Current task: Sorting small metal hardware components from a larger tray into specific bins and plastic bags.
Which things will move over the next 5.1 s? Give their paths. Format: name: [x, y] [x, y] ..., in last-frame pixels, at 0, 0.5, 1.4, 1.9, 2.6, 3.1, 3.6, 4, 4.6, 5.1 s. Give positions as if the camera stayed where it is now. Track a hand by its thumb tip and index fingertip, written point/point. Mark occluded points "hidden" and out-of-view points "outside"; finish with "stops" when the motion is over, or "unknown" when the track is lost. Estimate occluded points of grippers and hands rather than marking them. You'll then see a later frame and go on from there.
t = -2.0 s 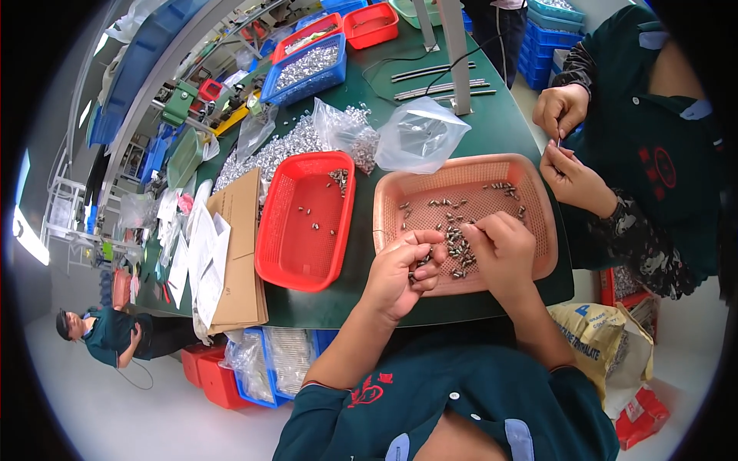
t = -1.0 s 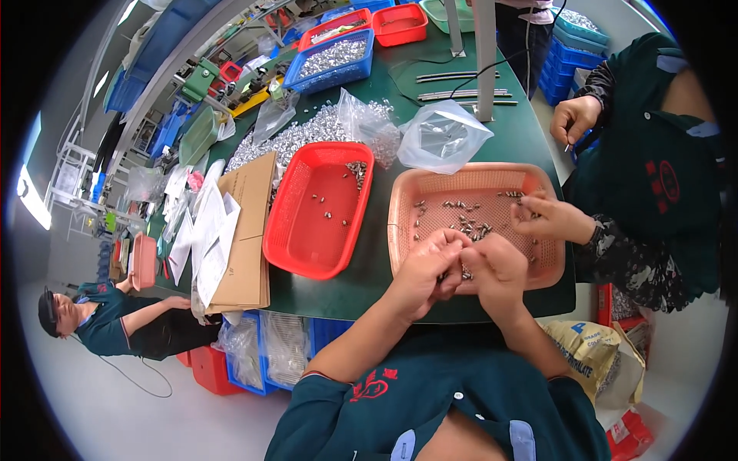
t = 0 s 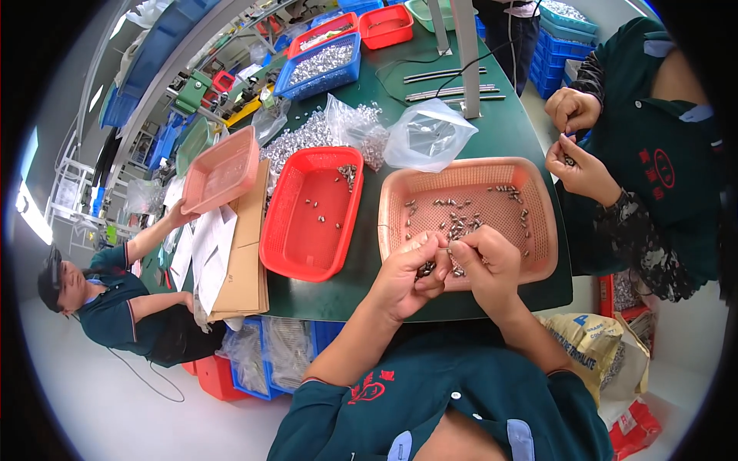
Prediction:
handful of small metal parts: [426, 269] [428, 264] [433, 253] [434, 266] [425, 265] [426, 266] [427, 260] [427, 255] [418, 268] [420, 262]
left hand: [429, 235]/[444, 244] [433, 236]/[438, 243] [431, 236]/[441, 234] [433, 241]/[439, 245] [434, 234]/[448, 235] [431, 236]/[438, 241] [444, 244]/[444, 248] [430, 223]/[444, 236] [421, 236]/[434, 244] [434, 237]/[437, 248]
right hand: [456, 245]/[462, 250] [454, 247]/[465, 250] [472, 234]/[479, 243] [460, 240]/[468, 249] [469, 236]/[476, 244] [463, 236]/[471, 244] [457, 244]/[467, 250] [484, 227]/[487, 239] [461, 238]/[469, 249] [447, 248]/[461, 257]

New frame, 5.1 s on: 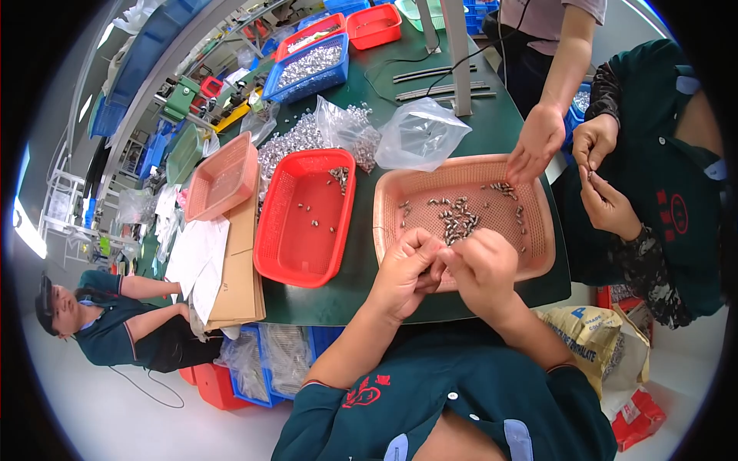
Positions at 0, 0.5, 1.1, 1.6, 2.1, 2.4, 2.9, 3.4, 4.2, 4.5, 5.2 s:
left hand: [431, 238]/[434, 249] [428, 231]/[433, 235] [428, 239]/[438, 235] [432, 235]/[440, 242] [439, 233]/[442, 238] [430, 230]/[441, 226] [422, 235]/[437, 240] [422, 238]/[428, 248] [428, 234]/[435, 226] [428, 239]/[437, 236] [431, 234]/[445, 238]
right hand: [444, 249]/[459, 258] [471, 235]/[477, 246] [455, 251]/[466, 256] [446, 261]/[459, 264] [456, 250]/[466, 258] [467, 242]/[474, 252] [455, 247]/[463, 255] [450, 247]/[458, 254] [468, 234]/[471, 244] [457, 242]/[465, 251] [452, 249]/[461, 253]

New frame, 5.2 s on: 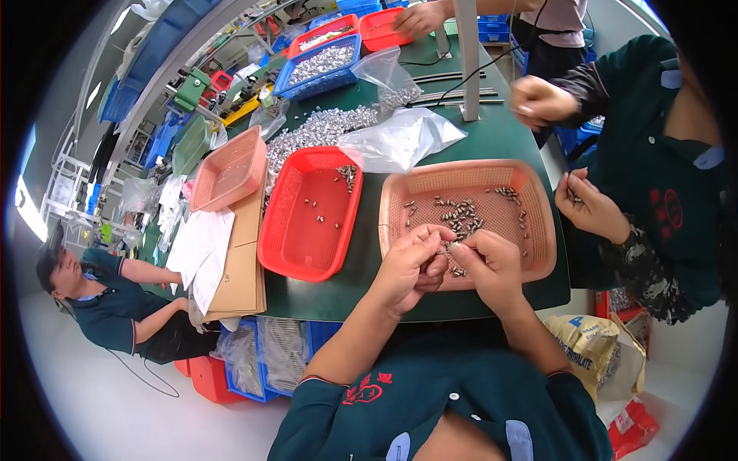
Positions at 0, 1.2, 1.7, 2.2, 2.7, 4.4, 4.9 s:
left hand: [435, 234]/[448, 238] [445, 232]/[442, 239] [422, 230]/[444, 231] [425, 235]/[427, 249] [439, 241]/[452, 241] [441, 243]/[444, 238] [422, 216]/[416, 206]
right hand: [455, 249]/[463, 253] [476, 233]/[478, 247] [460, 242]/[465, 251] [445, 250]/[459, 256] [451, 247]/[462, 257] [452, 256]/[460, 260] [466, 221]/[474, 223]

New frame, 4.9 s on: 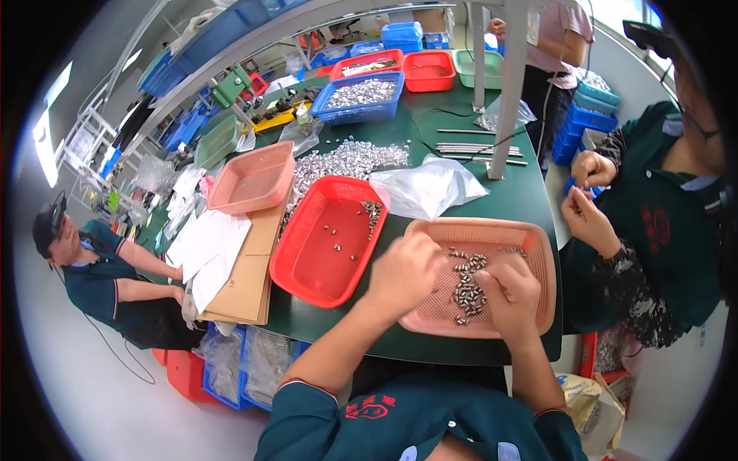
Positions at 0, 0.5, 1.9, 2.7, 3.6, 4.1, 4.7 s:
pink plastic basket with metal parts: [476, 275] [476, 275] [476, 275] [476, 275] [481, 278] [338, 308] [170, 296]
empty pink plastic basket: [253, 179] [253, 179] [253, 179] [253, 179] [253, 179] [253, 179] [314, 219]
clear plastic bag: [429, 188] [441, 183] [451, 193] stops
left hand: [440, 262]/[435, 251] [433, 189]/[442, 170] [412, 222]/[423, 217] [451, 296]/[457, 288] [429, 296]/[421, 259] [276, 333]/[267, 290] [136, 333]/[147, 317]
right hand: [481, 273]/[488, 276] [468, 229]/[471, 224] [463, 243]/[469, 241] [464, 293]/[476, 298] [545, 287]/[544, 293] [531, 282]/[517, 295] [320, 303]/[328, 295]

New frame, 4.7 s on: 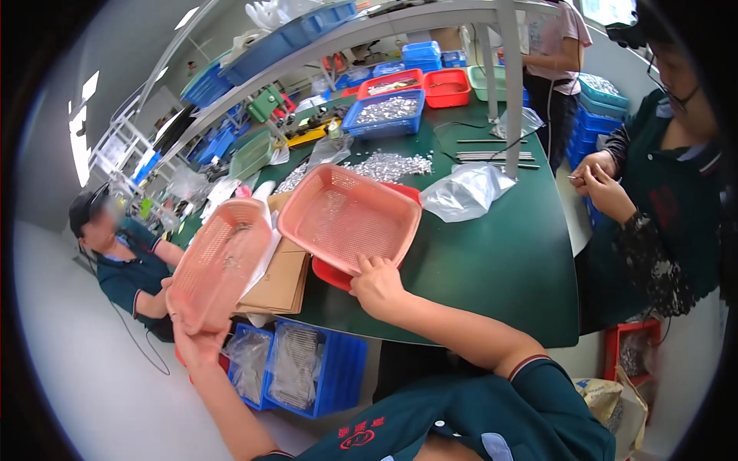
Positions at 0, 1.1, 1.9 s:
pink plastic basket with metal parts: [219, 267] [115, 260] [115, 260]
empty pink plastic basket: [349, 221] [514, 259] [520, 258]
left hand: [175, 307]/[186, 297] [426, 280]/[429, 274] [454, 230]/[451, 224]
right hand: [355, 292]/[362, 286] [544, 323]/[552, 321] [526, 323]/[531, 326]

